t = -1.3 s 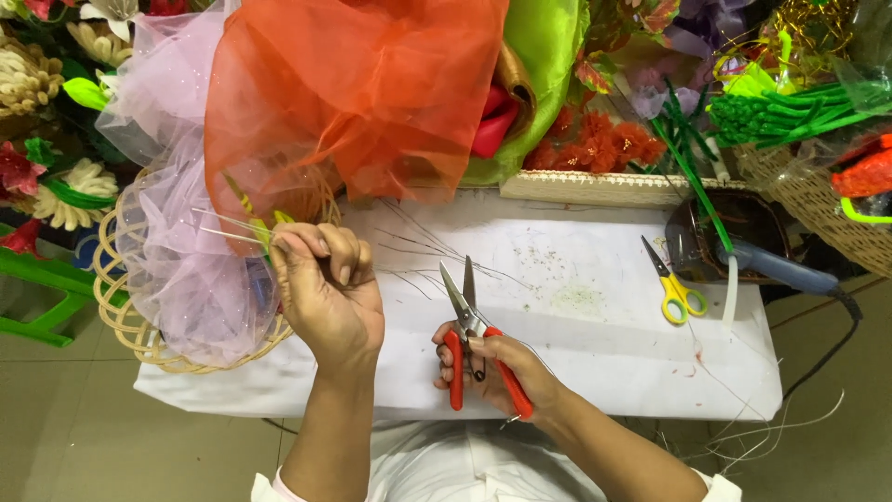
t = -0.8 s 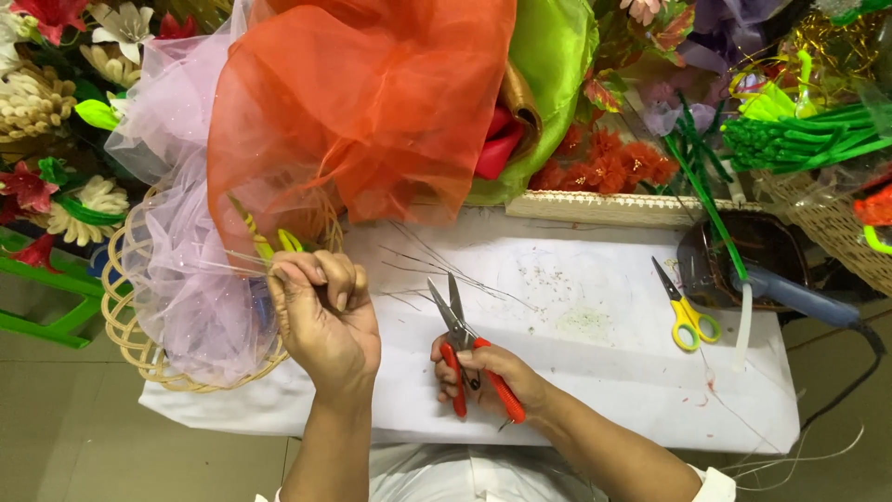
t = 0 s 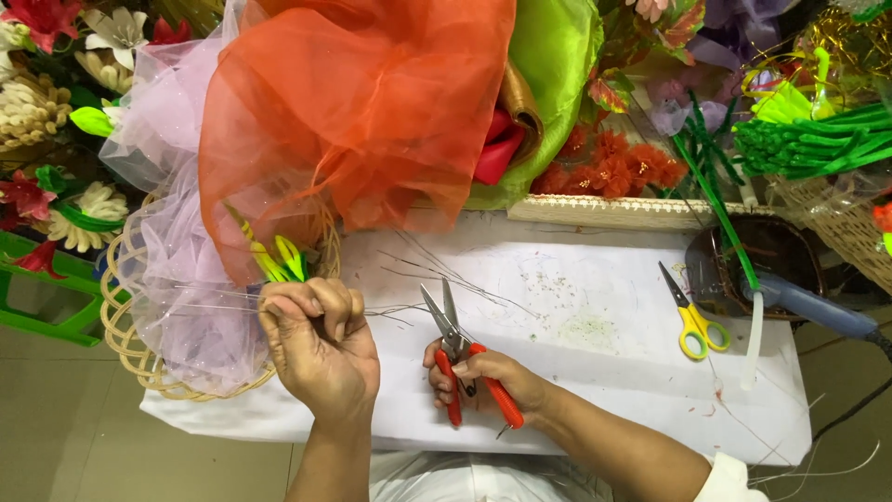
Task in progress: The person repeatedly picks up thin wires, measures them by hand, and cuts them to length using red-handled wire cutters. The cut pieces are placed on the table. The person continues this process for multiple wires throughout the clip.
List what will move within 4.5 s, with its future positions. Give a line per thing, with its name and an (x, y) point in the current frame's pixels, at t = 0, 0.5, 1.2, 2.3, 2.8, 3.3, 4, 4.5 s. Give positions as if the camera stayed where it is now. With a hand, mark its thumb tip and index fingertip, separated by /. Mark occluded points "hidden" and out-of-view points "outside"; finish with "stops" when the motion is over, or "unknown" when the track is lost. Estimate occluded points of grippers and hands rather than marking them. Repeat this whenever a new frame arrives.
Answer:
red-handled wire cutters: (463, 356) (463, 359) (497, 341) (611, 314) (613, 295) (613, 313) stops
bunch of thin wires: (272, 303) (272, 297) (366, 367) (449, 337) (456, 372) (472, 351) (506, 391) (481, 381)
left hand: (276, 299)/(310, 316) (268, 292)/(308, 311) (359, 322)/(387, 325) (459, 353)/(447, 357) (474, 371)/(458, 371) (483, 354)/(482, 322) (535, 393)/(543, 371) (513, 371)/(521, 357)
right hand: (455, 372)/(430, 366) (458, 387)/(438, 376) (515, 365)/(475, 370) (578, 318)/(581, 284) (578, 293)/(595, 262) (533, 401)/(520, 419) (537, 418)/(517, 437) (518, 418)/(501, 442)

